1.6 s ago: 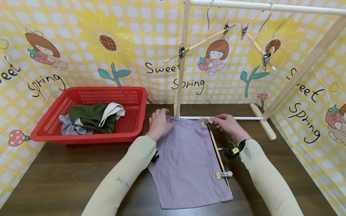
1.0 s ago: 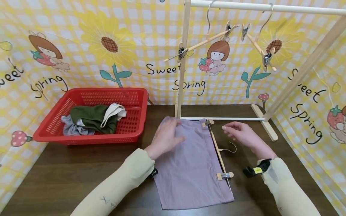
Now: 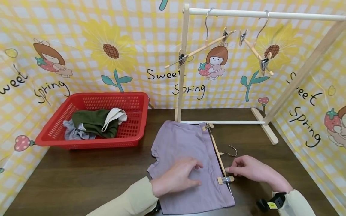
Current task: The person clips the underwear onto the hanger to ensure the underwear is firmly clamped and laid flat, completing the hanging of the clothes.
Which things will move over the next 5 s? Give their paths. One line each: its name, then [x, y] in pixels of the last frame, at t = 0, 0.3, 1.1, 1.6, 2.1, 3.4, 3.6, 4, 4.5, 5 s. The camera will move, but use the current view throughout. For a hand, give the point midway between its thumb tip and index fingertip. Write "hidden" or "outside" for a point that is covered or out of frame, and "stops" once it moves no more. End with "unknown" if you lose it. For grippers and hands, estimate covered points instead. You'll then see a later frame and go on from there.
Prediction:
wooden clip hanger: [218, 154] [218, 155] [223, 154] [227, 155] [226, 154] [224, 150] stops
left hand: [195, 175] [204, 193] [220, 203] [221, 199] [220, 199] [218, 181] [216, 183] [215, 183] [219, 181] [219, 179]
right hand: [224, 170] [224, 180] [227, 176] [233, 179] [236, 181] [235, 172] [234, 172] [233, 171] [232, 169] [231, 168]

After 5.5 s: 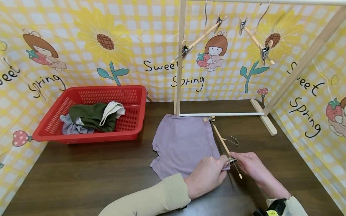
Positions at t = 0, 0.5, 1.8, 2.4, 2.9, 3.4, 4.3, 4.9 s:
lilac underwear: [187, 153] [187, 153] [187, 153] [187, 153] [193, 162] [199, 158] [201, 154] [208, 148]
wooden clip hanger: [222, 140] [221, 141] [219, 140] [218, 139] [219, 139] [223, 134] [223, 127] [229, 120]
left hand: [219, 166] [220, 165] [219, 168] [220, 171] [194, 127] [179, 93] [175, 76] [175, 76]
right hand: [229, 159] [227, 159] [211, 139] [210, 136] [210, 136] [214, 131] [214, 125] [222, 119]

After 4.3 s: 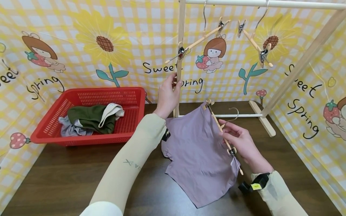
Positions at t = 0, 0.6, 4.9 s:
lilac underwear: [200, 156] [207, 150] [283, 81]
wooden clip hanger: [222, 129] [228, 122] [296, 41]
right hand: [213, 127] [222, 121] unknown

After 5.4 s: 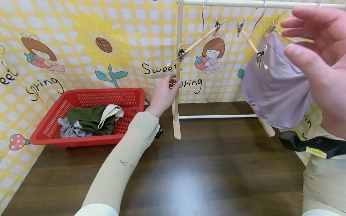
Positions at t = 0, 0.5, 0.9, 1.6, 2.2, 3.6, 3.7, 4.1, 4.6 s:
left hand: [173, 79] [159, 76] [145, 80] [97, 84] [64, 89] unknown

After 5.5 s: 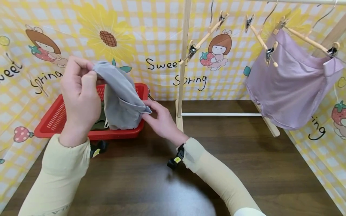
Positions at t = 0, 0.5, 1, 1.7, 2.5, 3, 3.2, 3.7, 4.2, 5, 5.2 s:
gray underwear: [122, 99] [142, 108] [165, 116] [192, 117] [191, 121] [189, 160] [201, 171] [204, 172] [205, 174] [188, 176] [188, 175]
left hand: [88, 72] [111, 82] [137, 95] [160, 113] [138, 96] [152, 109] [166, 125] [172, 126] [177, 178] [162, 137] [158, 136]
right hand: [136, 107] [166, 95] [184, 89] [210, 87] [220, 110] [225, 127] [217, 139] [200, 132] [184, 137] [186, 135] [178, 140]

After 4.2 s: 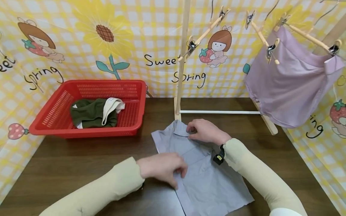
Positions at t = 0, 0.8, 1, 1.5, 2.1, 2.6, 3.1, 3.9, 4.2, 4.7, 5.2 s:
gray underwear: [203, 171] [186, 173] [186, 173] [188, 172] [191, 171] [196, 162] [192, 155] [192, 160] [194, 162] [193, 162] [192, 166]
left hand: [175, 175] [160, 135] [156, 133] [160, 135] [155, 131] [159, 114] [160, 112] [165, 193] [174, 148] [171, 147] [175, 189]
right hand: [182, 135] [184, 133] [177, 137] [194, 124] [194, 129] [197, 115] [201, 108] [212, 164] [193, 147] [194, 150] [195, 151]

